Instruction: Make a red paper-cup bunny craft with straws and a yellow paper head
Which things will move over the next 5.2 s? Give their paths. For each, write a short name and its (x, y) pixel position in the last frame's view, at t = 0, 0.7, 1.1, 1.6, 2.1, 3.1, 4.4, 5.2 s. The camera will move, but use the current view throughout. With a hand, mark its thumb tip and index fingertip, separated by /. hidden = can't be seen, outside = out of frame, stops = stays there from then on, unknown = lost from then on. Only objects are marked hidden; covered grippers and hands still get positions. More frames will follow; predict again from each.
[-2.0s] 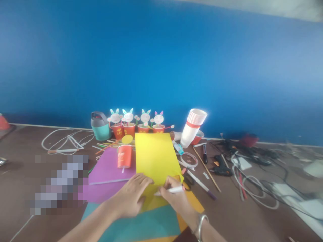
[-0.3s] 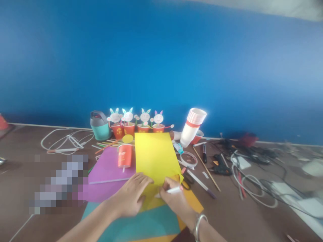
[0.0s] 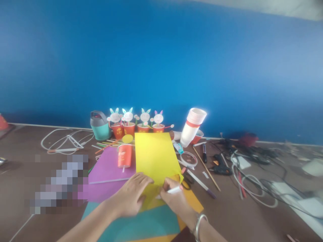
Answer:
white marker with pink end: (171, 192) (172, 192) (172, 190) (171, 191) (172, 192) (170, 190) (169, 193) (180, 177)
right hand: (162, 190)/(168, 193) (163, 193)/(169, 194) (164, 188)/(169, 192) (161, 187)/(167, 192) (163, 192)/(168, 194) (159, 185)/(166, 191) (159, 193)/(165, 196) (180, 166)/(184, 181)

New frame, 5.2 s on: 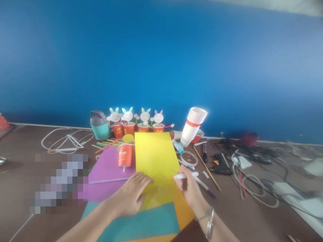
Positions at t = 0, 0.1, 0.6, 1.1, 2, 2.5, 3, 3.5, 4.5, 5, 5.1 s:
yellow paper sheet: (155, 165) (155, 165) (155, 165) (155, 165) (155, 165) (155, 165) (155, 165) (154, 170) (149, 157) (132, 138) (132, 139)
white marker with pink end: (180, 177) (189, 173) (198, 169) (189, 172) (182, 180) (177, 186) (194, 171) (185, 164) (186, 167) stops
pink marker cap: hidden hidden hidden hidden (154, 178) (158, 187) (173, 161) hidden hidden hidden hidden
black-handled scissors: (186, 183) (186, 183) (186, 183) (186, 183) (186, 183) (186, 183) (186, 183) (186, 183) (187, 174) (181, 178) (176, 181)
left hand: (140, 196)/(153, 185) (139, 195)/(153, 185) (139, 190)/(154, 186) (143, 185)/(153, 185) (150, 177)/(154, 184) (155, 184)/(154, 196) (149, 177)/(151, 178) (136, 174)/(135, 173) (133, 161)/(133, 157) (122, 150)/(123, 144) (124, 151)/(124, 146)
right hand: (180, 166)/(185, 181) (183, 164)/(187, 178) (192, 159)/(186, 162) (190, 175)/(179, 165) (177, 172)/(169, 176) (167, 177)/(167, 189) (181, 166)/(179, 167) (188, 168)/(181, 164) (192, 178)/(184, 169) (176, 182)/(172, 176) (173, 185)/(167, 180)

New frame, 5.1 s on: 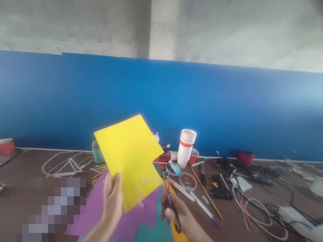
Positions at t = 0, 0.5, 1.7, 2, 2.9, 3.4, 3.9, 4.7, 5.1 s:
yellow paper sheet: (130, 161) (134, 164) (134, 165) (134, 165) (134, 164) (135, 163) (137, 163) (138, 164) (139, 165)
black-handled scissors: (170, 203) (168, 206) (168, 205) (167, 205) (166, 205) (165, 206) (164, 207) (164, 209) (163, 212)
left hand: (121, 172)/(122, 167) (124, 176)/(125, 173) (124, 177)/(124, 178) (124, 176)/(124, 179) (124, 175)/(124, 174) (122, 174)/(122, 169) (122, 172)/(123, 167) (122, 171)/(123, 163) (123, 170)/(124, 164)
right hand: (167, 208)/(163, 204) (164, 207)/(160, 206) (162, 205)/(162, 212) (161, 207)/(162, 214) (159, 207)/(162, 216) (158, 208)/(162, 217) (159, 211)/(163, 219) (159, 215)/(163, 223) (158, 218)/(163, 225)

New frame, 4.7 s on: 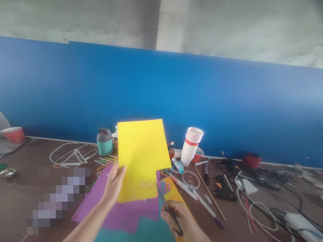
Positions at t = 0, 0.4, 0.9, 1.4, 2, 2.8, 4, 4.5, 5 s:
black-handled scissors: (167, 206) (166, 208) (164, 213) (164, 212) (163, 210) (163, 209) (164, 207) (164, 205) (165, 203)
left hand: (126, 165)/(127, 158) (127, 165)/(127, 159) (127, 165)/(128, 158) (125, 164)/(126, 158) (126, 165)/(126, 158) (126, 166)/(127, 159) (125, 167)/(125, 161) (125, 168)/(125, 164) (128, 169)/(128, 166)
right hand: (162, 211)/(165, 219) (161, 214)/(165, 221) (159, 222)/(164, 230) (159, 225)/(161, 223) (157, 219)/(161, 223) (156, 219)/(160, 223) (158, 212)/(164, 221) (158, 211)/(164, 218) (158, 208)/(163, 213)

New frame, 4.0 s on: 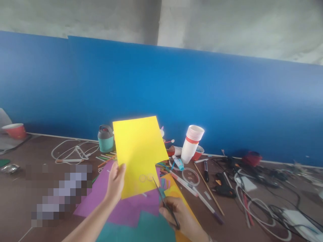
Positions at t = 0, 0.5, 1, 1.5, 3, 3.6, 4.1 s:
black-handled scissors: (165, 203) (165, 201) (166, 199) (166, 199) (170, 196) stops
left hand: (126, 164)/(126, 158) (126, 164)/(126, 161) (129, 166)/(128, 163) (129, 166)/(129, 161) (136, 171)/(132, 160) (138, 171)/(132, 160) (139, 172)/(134, 161)
right hand: (159, 207)/(164, 216) (158, 206)/(164, 213) (159, 204)/(163, 208) (159, 201)/(164, 207) (163, 196)/(166, 204) stops

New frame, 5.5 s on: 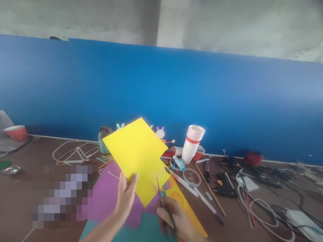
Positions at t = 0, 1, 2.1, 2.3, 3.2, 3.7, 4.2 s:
yellow paper sheet: (138, 158) (138, 159) (141, 158) (141, 158) (143, 160) (144, 160) (146, 160)
black-handled scissors: (162, 202) (162, 202) (162, 207) (161, 207) (161, 209) stops
right hand: (156, 208)/(160, 213) (156, 208)/(159, 213) (155, 212)/(161, 219) (155, 212)/(161, 219) (156, 212)/(163, 221) (155, 213)/(164, 223) (154, 216)/(166, 224)

